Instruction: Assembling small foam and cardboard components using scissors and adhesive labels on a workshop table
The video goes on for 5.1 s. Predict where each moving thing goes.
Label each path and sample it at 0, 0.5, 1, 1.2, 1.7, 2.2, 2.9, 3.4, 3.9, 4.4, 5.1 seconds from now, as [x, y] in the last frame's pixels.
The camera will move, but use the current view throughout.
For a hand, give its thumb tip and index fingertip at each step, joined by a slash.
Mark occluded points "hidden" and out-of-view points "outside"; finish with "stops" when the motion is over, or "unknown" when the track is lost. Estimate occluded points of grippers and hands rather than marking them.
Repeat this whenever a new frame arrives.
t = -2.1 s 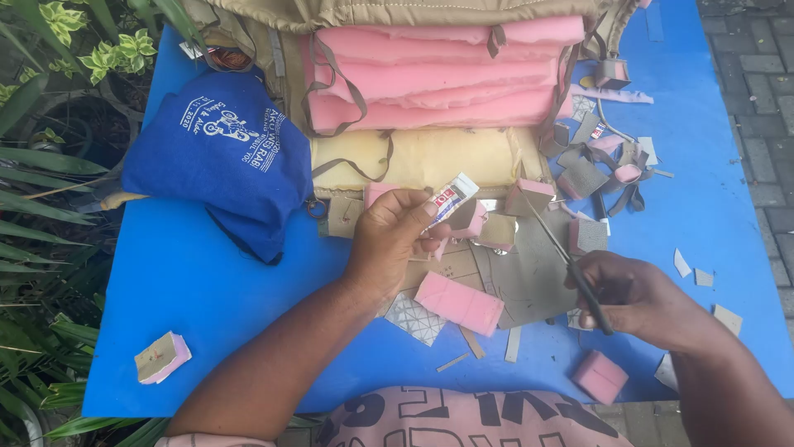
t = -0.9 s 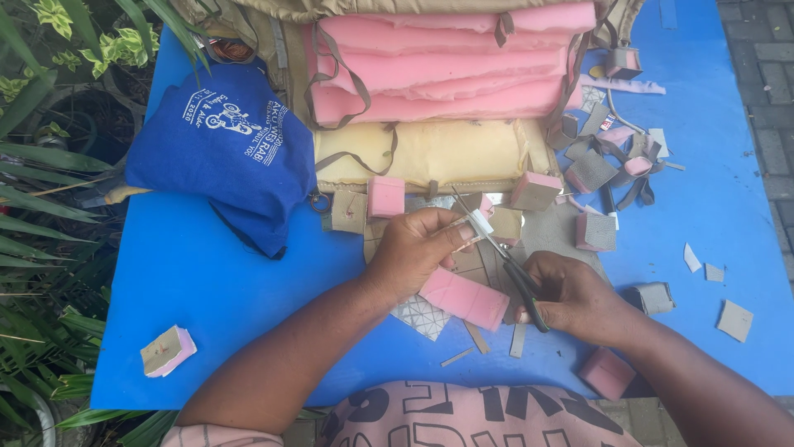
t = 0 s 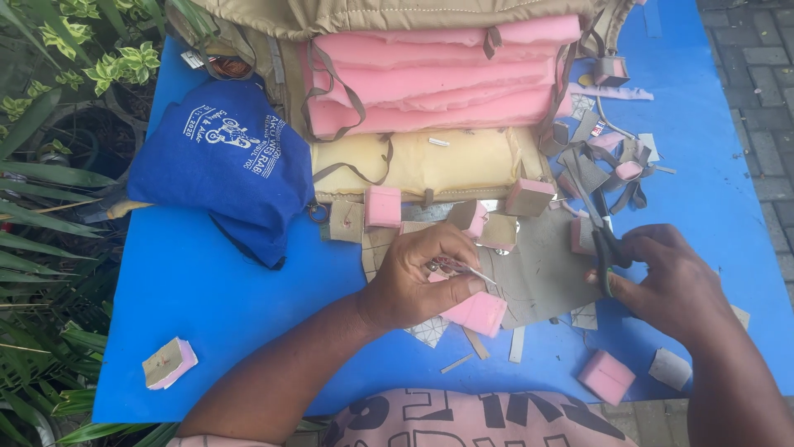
scissors with dark green handles: [598, 226] [630, 224] [624, 220] [631, 221] [559, 263] [512, 266] [549, 258] [549, 270] [543, 267] [569, 262] [569, 262]
small printed glue tube: [462, 268] [480, 297] [463, 237] [459, 231] [456, 229] [469, 234] [455, 261] [458, 243] [467, 239] [511, 288] [509, 270]
left hand: [481, 283]/[474, 269] [485, 297]/[475, 298] [468, 244]/[473, 237] [463, 237]/[468, 236] [458, 231]/[467, 232] [468, 238]/[478, 238] [474, 266]/[476, 261] [469, 251]/[472, 242] [471, 244]/[478, 241] [515, 301]/[514, 291] [513, 286]/[507, 279]
right hand: [601, 280]/[616, 264] [642, 269]/[656, 273] [636, 273]/[664, 263] [652, 266]/[660, 260] [565, 327]/[577, 305] [530, 320]/[561, 304] [579, 311]/[584, 285] [582, 318]/[591, 280] [562, 301]/[564, 269] [505, 311]/[498, 319] [513, 288]/[515, 284]

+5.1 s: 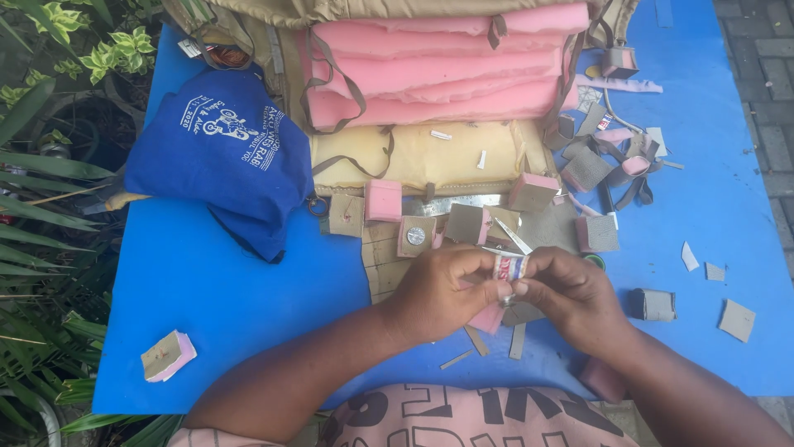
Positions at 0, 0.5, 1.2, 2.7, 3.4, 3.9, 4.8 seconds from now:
small printed glue tube: [509, 268] [610, 215] [603, 222] [620, 214] [632, 223] [599, 245] [593, 223]
long pink foam block: [485, 315] [485, 315] [485, 315] [485, 315] [485, 315] [485, 315] [456, 251]
pink foam cube: [383, 200] [397, 193] [436, 239] [430, 162] [400, 154] stops
pink foam cube with grey facing: [468, 225] [468, 225] [468, 225] [472, 212] [442, 138] stops
pink foam cube with grey facing: [597, 232] hidden hidden [599, 225] [581, 228] [548, 235] [574, 229]
left hand: [512, 285]/[507, 277] [397, 202]/[405, 144] [432, 219]/[462, 200] [462, 235]/[476, 187] [506, 206]/[507, 146] [551, 262]/[536, 214] [467, 257]/[474, 239]
right hand: [513, 286]/[515, 282] [609, 232]/[612, 226] [601, 236]/[610, 227] [587, 228]/[611, 221] [589, 246]/[603, 229] [540, 259]/[555, 241] [570, 230]/[587, 226]

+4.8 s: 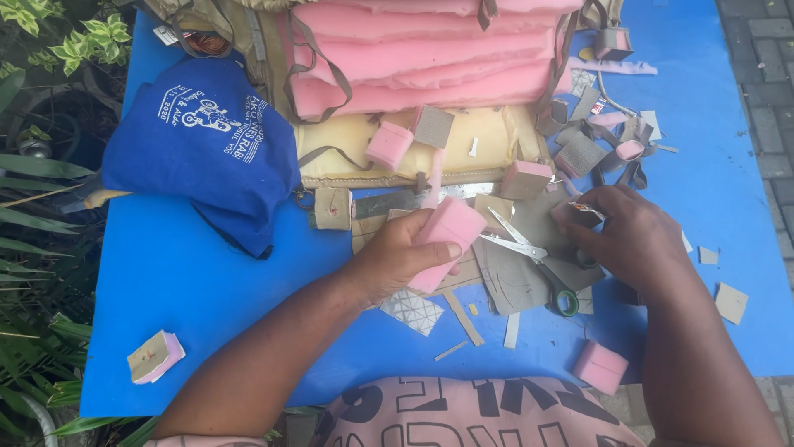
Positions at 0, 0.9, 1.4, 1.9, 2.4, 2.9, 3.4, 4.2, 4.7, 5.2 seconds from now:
scissors with dark green handles: [537, 253] [537, 253] [537, 253] [566, 252] [539, 268] [500, 237] [490, 242] [468, 240] [468, 240] [483, 239]
small printed glue tube: [586, 210] [592, 218] stops
long pink foam block: [444, 242] [449, 244] [437, 223] [428, 203] [428, 205] [430, 205] [439, 216] [441, 230] [443, 235] [446, 237]
left hand: [457, 248]/[465, 229] [453, 249]/[461, 228] [432, 229]/[440, 207] [425, 218]/[430, 196] [428, 216]/[431, 204] [430, 221]/[432, 206] [441, 228]/[443, 225] [448, 240]/[450, 242] [456, 248]/[459, 247] [449, 248]/[452, 174]
right hand: [562, 218]/[580, 213] [608, 206]/[619, 191] [583, 299]/[588, 265] [615, 287]/[603, 278] [582, 335]/[577, 307] [544, 314]/[550, 278] [524, 314]/[540, 282] [490, 307]/[513, 289] [490, 309]/[514, 294] [521, 304]/[519, 303]

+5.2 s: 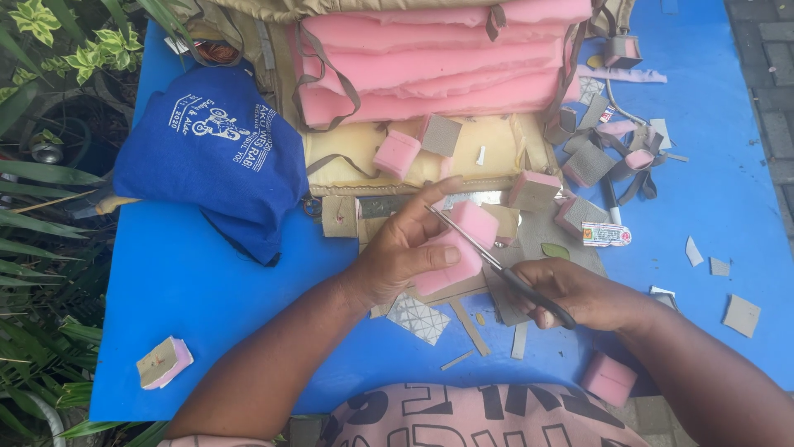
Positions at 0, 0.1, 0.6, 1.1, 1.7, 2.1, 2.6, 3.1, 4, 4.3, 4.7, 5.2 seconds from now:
scissors with dark green handles: [498, 266] [497, 271] [489, 275] [513, 249] [514, 242] [526, 232] [526, 233] [508, 259] [500, 261] [497, 263] [520, 248] [493, 250]
long pink foam block: [454, 248] [455, 251] [455, 269] [439, 237] [421, 222] [429, 220] [439, 218] [461, 238] [445, 286] stops
small pink foam piece: hidden hidden hidden hidden [458, 262] [458, 262] [460, 232] [443, 212] [437, 219] [438, 225] [451, 233] [446, 245]
cardboard-topped block with red mark: [340, 216] [340, 216] [340, 216] [340, 216] [340, 216] [340, 216] [323, 228] stops
left hand: [456, 259]/[460, 184] [460, 266]/[470, 201] [467, 275]/[483, 228] [428, 247]/[444, 187] [412, 226]/[429, 197] [443, 265]/[452, 246] [448, 245]/[466, 218] [432, 222]/[444, 177] [454, 233]/[444, 202] [459, 241]/[450, 204] [462, 252]/[457, 215] [455, 266]/[451, 234]
right hand: [529, 317]/[526, 313] [536, 325]/[529, 318] [507, 326]/[518, 324] [529, 309]/[528, 303] [516, 296]/[528, 278] [518, 282]/[524, 268] [523, 290]/[527, 280] [510, 314]/[530, 286] [502, 316]/[534, 293] [500, 317]/[536, 295] [511, 305]/[535, 289] [512, 297]/[528, 273]

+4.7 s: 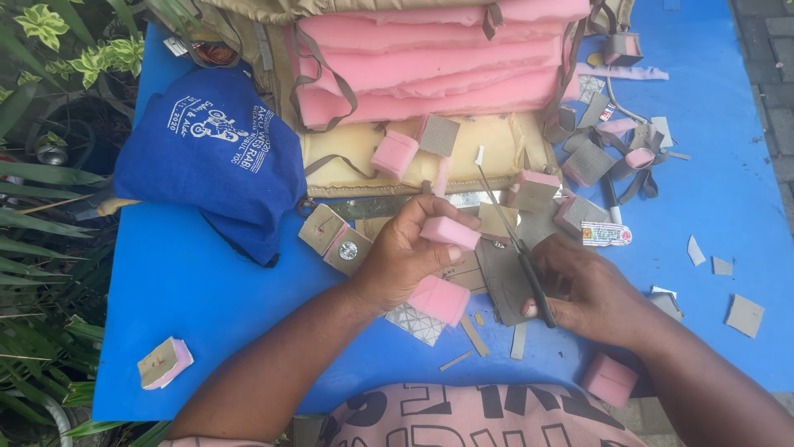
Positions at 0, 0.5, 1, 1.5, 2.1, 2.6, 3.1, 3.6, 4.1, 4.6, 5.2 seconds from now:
scissors with dark green handles: [520, 247] [492, 249] [499, 265] [499, 249] [471, 254] stops
small printed glue tube: [605, 233] [605, 233] [605, 233] [605, 233] [605, 233] [605, 233] [605, 233] [602, 233] [564, 264] [548, 257] [544, 258]
long pink foam block: [439, 299] [439, 299] [439, 299] [439, 299] [439, 299] [439, 299] [439, 299] [439, 299] [439, 299] [439, 299] [439, 258]
pink foam square with pen line: [608, 379] [608, 379] [608, 379] [608, 379] [608, 379] [574, 311] [563, 315] stops
small pink foam piece: [450, 232] [446, 244] [438, 228] [415, 226] [491, 302] [480, 273] [469, 247] [447, 230] [474, 245] [425, 206] [450, 234]
flat grey-brown square: [744, 315] [744, 315] [744, 315] [744, 315] [744, 315] [744, 315] [708, 292] [521, 262] stops
left hand: [461, 251]/[456, 214] [454, 265]/[450, 233] [447, 245]/[440, 218] [422, 245]/[411, 218] [469, 311]/[491, 295] [455, 287]/[475, 263] [463, 269]/[468, 233] [448, 248]/[452, 215] [472, 265]/[481, 231] [431, 231]/[429, 187] [438, 275]/[433, 251]
right hand: [511, 304]/[536, 288] [513, 296]/[529, 272] [505, 326]/[528, 291] [520, 302]/[537, 276] [586, 293]/[570, 288] [618, 327]/[630, 290] [696, 306]/[706, 291] [606, 261]/[604, 222] [571, 288]/[562, 250] [556, 282]/[550, 246] [554, 278]/[543, 235]

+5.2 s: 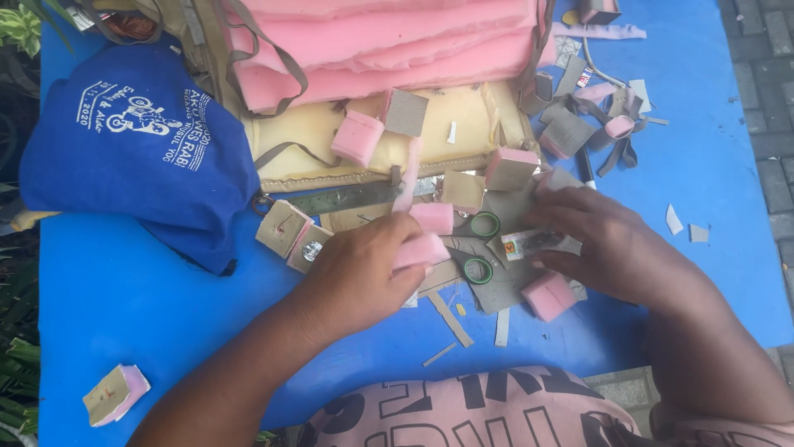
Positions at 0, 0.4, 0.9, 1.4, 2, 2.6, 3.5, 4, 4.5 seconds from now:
scissors with dark green handles: [457, 247] [452, 246] [499, 247] [503, 243] [485, 244] [468, 250] [463, 265] [493, 253] [492, 240]
long pink foam block: [419, 252] [418, 217] [365, 167] [379, 169] [421, 197] [421, 207] [418, 241] [432, 231] [386, 209]
small pink foam piece: hidden hidden hidden hidden hidden hidden hidden [441, 281] [441, 323]
left hand: [419, 268]/[412, 242] [407, 239]/[416, 192] [365, 186]/[354, 150] [385, 195]/[367, 160] [423, 224]/[398, 185] [422, 233]/[406, 175] [432, 263]/[443, 206] [427, 266]/[441, 211] [398, 221]/[403, 170]
right hand: [541, 261]/[528, 216] [492, 266]/[498, 248] [552, 268]/[549, 243] [546, 294]/[545, 275] [512, 309]/[527, 271] [479, 307]/[499, 289] [488, 331]/[499, 314] [537, 325]/[515, 307] [502, 303]/[514, 276]

